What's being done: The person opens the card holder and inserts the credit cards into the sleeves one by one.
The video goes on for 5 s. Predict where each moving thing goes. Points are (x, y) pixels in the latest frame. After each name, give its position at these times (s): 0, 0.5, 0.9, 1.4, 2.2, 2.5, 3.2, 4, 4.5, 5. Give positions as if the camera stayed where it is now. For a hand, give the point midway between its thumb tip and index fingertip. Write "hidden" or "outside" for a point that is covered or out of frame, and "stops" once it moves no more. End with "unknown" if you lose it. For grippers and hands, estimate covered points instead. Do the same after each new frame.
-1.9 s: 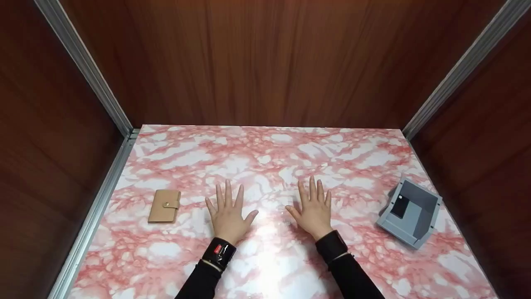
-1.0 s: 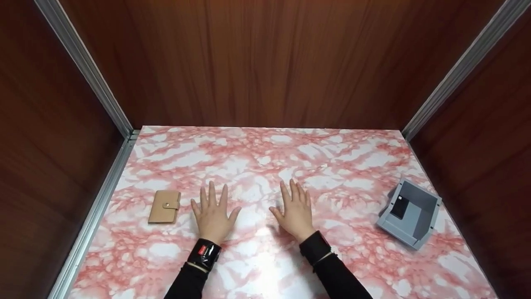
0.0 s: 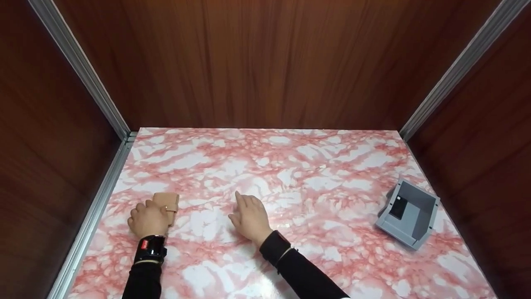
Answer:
tan leather card holder: (164, 208) (164, 209) (164, 209) (163, 209) (186, 208) (195, 210) (208, 210) (231, 204) (253, 203) (269, 200)
left hand: (161, 203) (161, 207) (162, 209) (160, 209) (181, 205) (189, 207) (203, 208) (226, 202) (248, 202) (265, 200)
right hand: (237, 200) (226, 205) (218, 210) (214, 210) (211, 210) (210, 211) (222, 207) (243, 200) (265, 197) (282, 195)

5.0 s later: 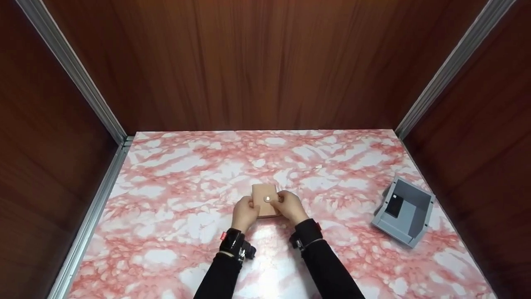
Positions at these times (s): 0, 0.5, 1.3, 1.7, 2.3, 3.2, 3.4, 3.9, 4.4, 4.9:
tan leather card holder: (265, 201) (273, 199) (276, 201) stops
right hand: (278, 196) (285, 197) (289, 199) (289, 199) (285, 197) (283, 197) (284, 197) (285, 196) stops

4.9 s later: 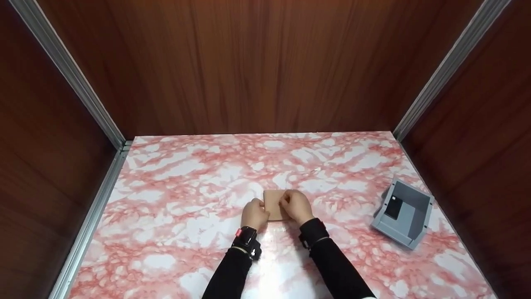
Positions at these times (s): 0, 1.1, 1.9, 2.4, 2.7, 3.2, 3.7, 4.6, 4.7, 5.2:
left hand: (270, 206) (269, 206) (270, 207) (270, 205) (272, 203) (289, 202) (292, 206) (288, 203) (287, 202) (276, 197)
right hand: (287, 198) (304, 199) stops

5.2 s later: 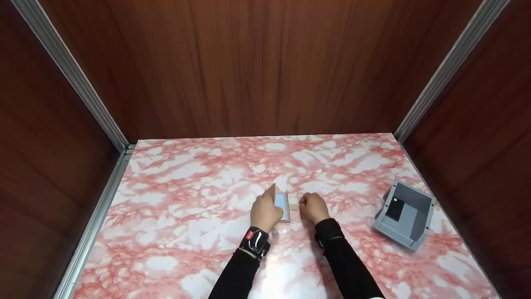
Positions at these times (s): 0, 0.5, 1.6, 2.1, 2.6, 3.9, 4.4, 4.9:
tan leather card holder: (276, 205) (275, 207) (268, 208) stops
left hand: (277, 199) (269, 205) (250, 212) (247, 215) stops
right hand: (306, 202) (306, 202) (306, 202) (306, 202) (306, 202) (294, 194) (285, 193) (284, 194)

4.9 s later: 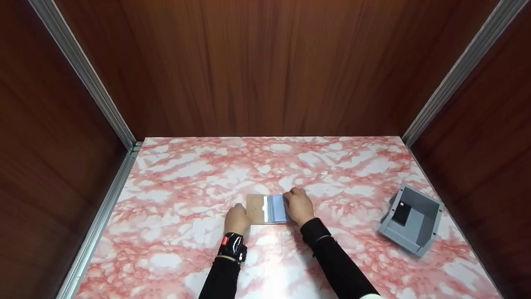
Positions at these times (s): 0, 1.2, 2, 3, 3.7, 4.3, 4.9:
right hand: (289, 195) (288, 198) (288, 200) (287, 200) (288, 199) (303, 192) (336, 187)

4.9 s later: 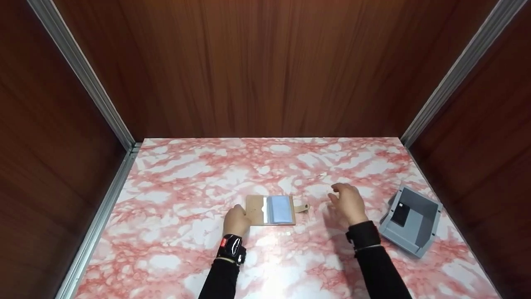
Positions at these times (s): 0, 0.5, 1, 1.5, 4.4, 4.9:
right hand: (335, 188) (371, 187) (395, 189) (409, 196) (411, 206) unknown

